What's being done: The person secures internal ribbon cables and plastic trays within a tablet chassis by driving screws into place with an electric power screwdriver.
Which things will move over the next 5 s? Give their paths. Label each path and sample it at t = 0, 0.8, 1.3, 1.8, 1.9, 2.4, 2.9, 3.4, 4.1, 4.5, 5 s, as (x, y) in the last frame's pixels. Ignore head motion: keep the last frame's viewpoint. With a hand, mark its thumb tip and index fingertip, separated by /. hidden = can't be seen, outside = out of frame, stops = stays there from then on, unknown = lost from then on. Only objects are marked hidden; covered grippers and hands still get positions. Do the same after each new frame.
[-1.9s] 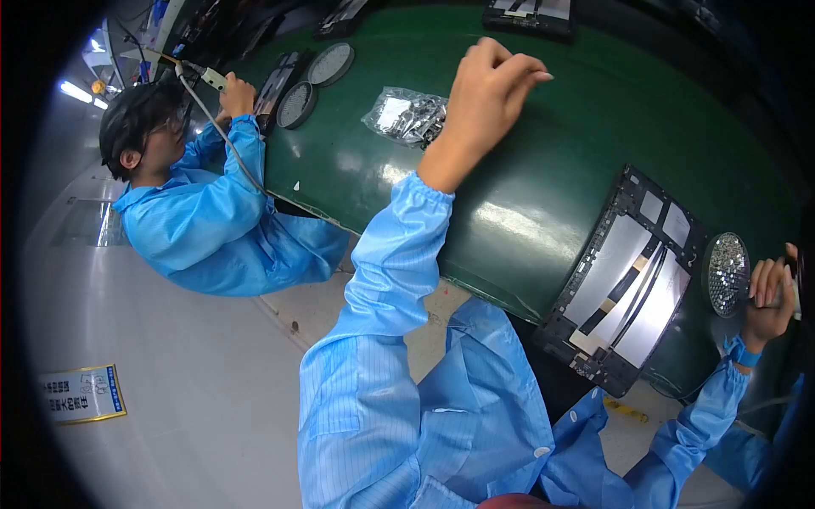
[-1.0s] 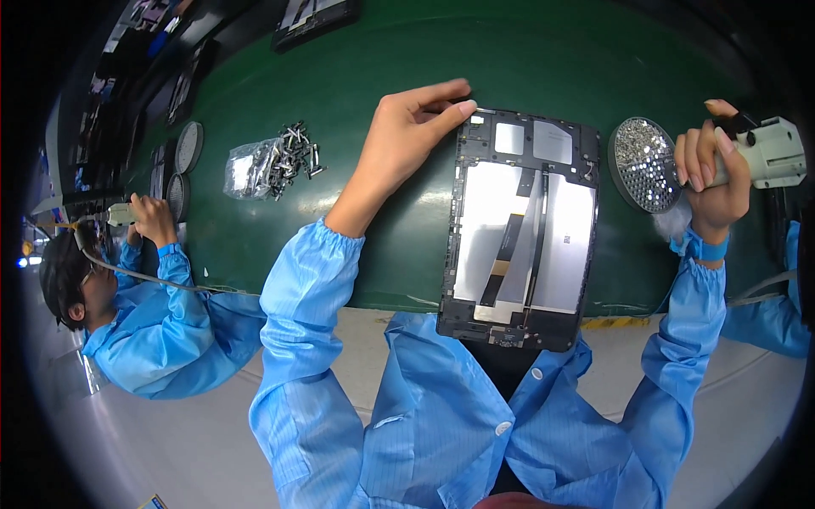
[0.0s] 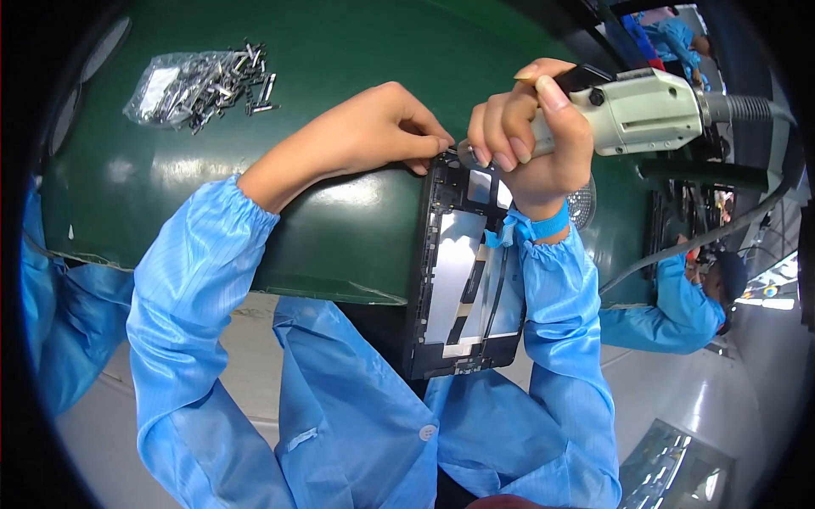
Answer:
white electric screwdriver: (624, 115) (599, 111) (628, 123) (623, 135) (627, 144) (628, 135) (627, 140) (632, 134) stops
left hand: (445, 150)/(443, 151) (451, 146)/(448, 149) (442, 163)/(461, 141) (440, 164)/(449, 151) (444, 163)/(452, 151) (448, 165)/(456, 153) (451, 169)/(455, 154) (445, 164)/(454, 151) (447, 163)/(455, 151) (447, 164)/(455, 150) (449, 164)/(457, 144)
right hand: (543, 88)/(515, 68) (564, 89)/(514, 62) (597, 99)/(545, 61) (564, 68)/(526, 56) (599, 110)/(536, 130) (527, 119)/(503, 143) (580, 77)/(539, 63) (583, 75)/(546, 56) (585, 82)/(546, 60) stops

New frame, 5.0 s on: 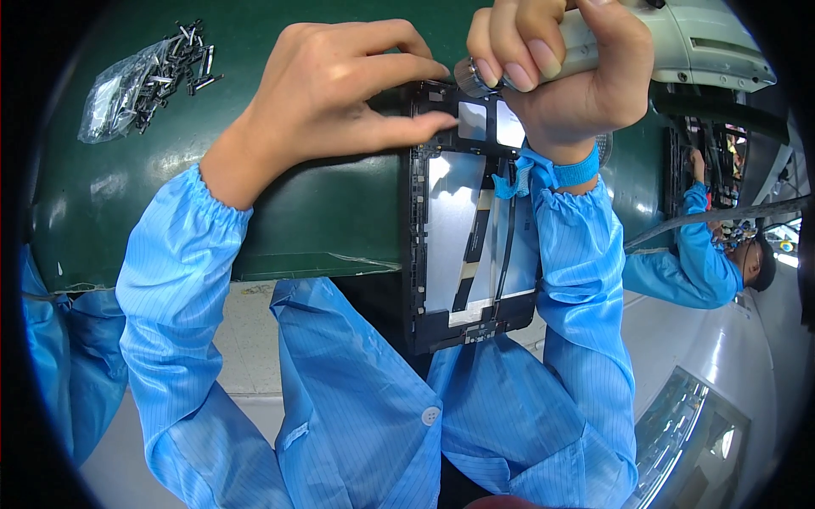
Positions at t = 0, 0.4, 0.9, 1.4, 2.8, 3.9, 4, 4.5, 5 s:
white electric screwdriver: (666, 43) (630, 22) (631, 22) (617, 8) (598, 18) (702, 122) (700, 135) (685, 128) (678, 125)
open tablet chassis: (474, 225) (472, 221) (473, 222) (470, 221) (468, 222) outside outside outside outside
left hand: (427, 101)/(432, 75) (432, 40)/(425, 44) (434, 70)/(413, 69) (431, 68)/(408, 66) (400, 72)/(401, 70) (392, 12)/outside outside outside (406, 23)/(405, 19)
right hand: outside outside outside outside outside (678, 95)/(672, 83) (677, 107)/(673, 96) (657, 106)/(648, 97) (644, 100)/(631, 81)

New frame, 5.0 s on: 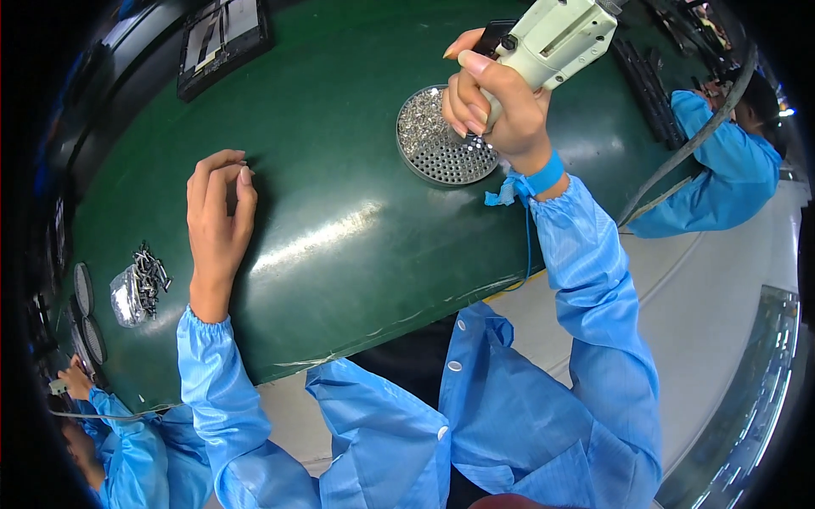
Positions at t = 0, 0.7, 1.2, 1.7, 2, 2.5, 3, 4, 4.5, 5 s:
white electric screwdriver: (550, 45) (550, 46) (570, 46) (566, 45) (572, 46) (579, 49) (589, 44) (612, 35) (562, 64) (553, 54)
clear plastic bag of metal brackets: (138, 288) (138, 288) (138, 288) (136, 290) (147, 291) (161, 278) stops
left hand: (242, 173)/(241, 169) (254, 174)/(249, 164) (255, 176)/(246, 163) (174, 277)/(134, 239) (179, 244)/(156, 230) (193, 241)/(151, 225) (178, 241)/(161, 236) unknown
right hand: (477, 57)/(450, 48) (475, 57)/(450, 54) (503, 50)/(465, 25) (511, 43)/(463, 17) (508, 48)/(465, 23) (512, 53)/(472, 26) unknown

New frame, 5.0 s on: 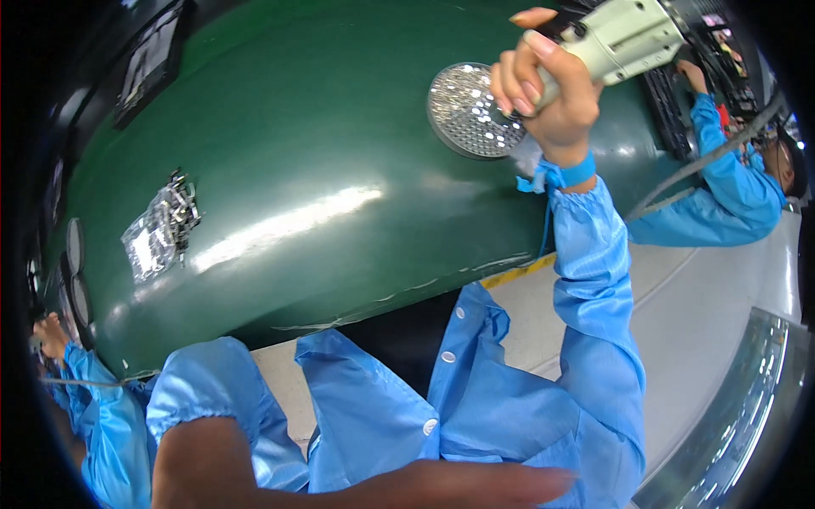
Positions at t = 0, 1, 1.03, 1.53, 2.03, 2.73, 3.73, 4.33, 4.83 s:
white electric screwdriver: (618, 42) (615, 39) (615, 42) (559, 47) (567, 45) (596, 31) (602, 33) (602, 32) outside
open tablet chassis: outside outside outside outside outside (341, 210) (341, 210) (342, 211) (398, 245)
small metal bracket: hidden hidden hidden hidden hidden hidden (217, 113) (255, 114) (301, 142)
right hand: (548, 31)/(507, 1) (544, 38)/(522, 17) (543, 40)/(524, 20) (482, 51)/(478, 31) (489, 52)/(484, 32) (534, 28)/(500, 5) (532, 35)/(503, 10) (533, 35)/(498, 5) (397, 9)/(373, 1)

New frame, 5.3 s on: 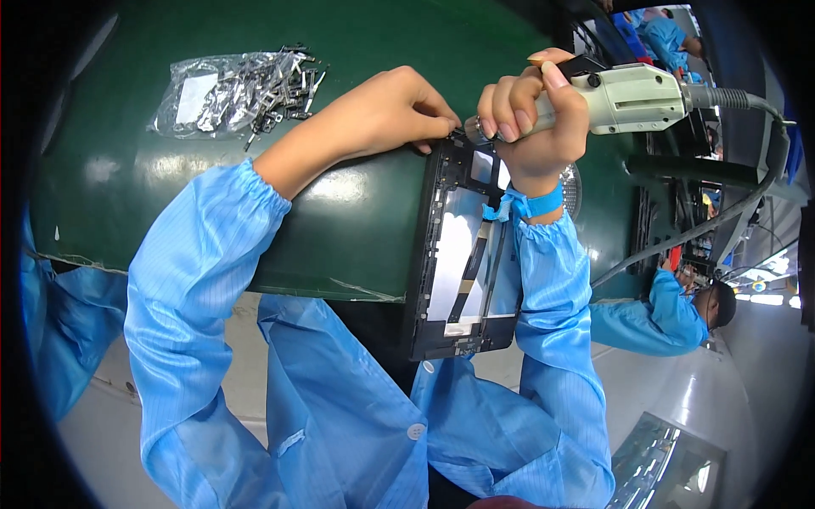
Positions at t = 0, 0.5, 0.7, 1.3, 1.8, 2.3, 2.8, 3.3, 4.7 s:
white electric screwdriver: (618, 101) (622, 103) (625, 104) (618, 96) (609, 90) (665, 138) (662, 189) (653, 176) (652, 187)
open tablet chassis: (467, 248) (470, 251) (470, 250) (468, 252) (478, 258) (444, 142) outside outside outside
open tablet chassis: (569, 77) (569, 77) (569, 77) (569, 77) (569, 77) (569, 77) (569, 77) (519, 14) (411, 172)
left hand: (451, 127)/(453, 126) (455, 128)/(460, 126) (462, 125)/(457, 125) (462, 129)/(455, 129) (457, 273)/(438, 219) (401, 249)/(407, 165) (435, 0)/outside (537, 38)/outside (280, 52)/(246, 51)
right hand: (552, 74)/(532, 49) (574, 80)/(536, 52) (574, 80)/(535, 50) (560, 69)/(527, 80) (539, 61)/(513, 67) (626, 110)/(609, 88) (642, 164)/(640, 155) (629, 155)/(627, 146) (621, 167)/(611, 143)

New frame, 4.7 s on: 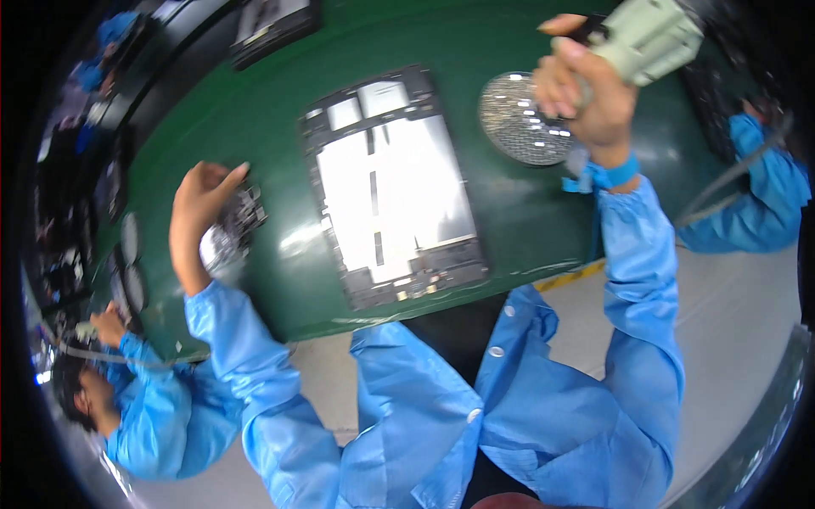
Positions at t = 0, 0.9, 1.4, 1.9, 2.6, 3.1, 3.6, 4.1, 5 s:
white electric screwdriver: (641, 45) (604, 37) (599, 39) (594, 40) (628, 43) (623, 38) (624, 41) (563, 21) (316, 30)
open tablet chassis: (392, 188) (392, 188) (392, 188) (392, 188) (392, 188) (392, 188) (391, 190) (421, 210) (456, 235)
small metal bracket: hidden (226, 146) (222, 134) (271, 132) (318, 107) (314, 101) (317, 103) (337, 124) (356, 154)
left hand: (242, 169)/(225, 180) (217, 146)/(223, 142) (215, 151)/(217, 138) (258, 138)/(265, 129) (302, 103)/(309, 97) (302, 106)/(304, 101) (306, 106)/(309, 101) (326, 127)/(332, 126) (342, 153)/(352, 151)
right hand: (577, 47)/(545, 26) (541, 50)/(512, 36) unknown

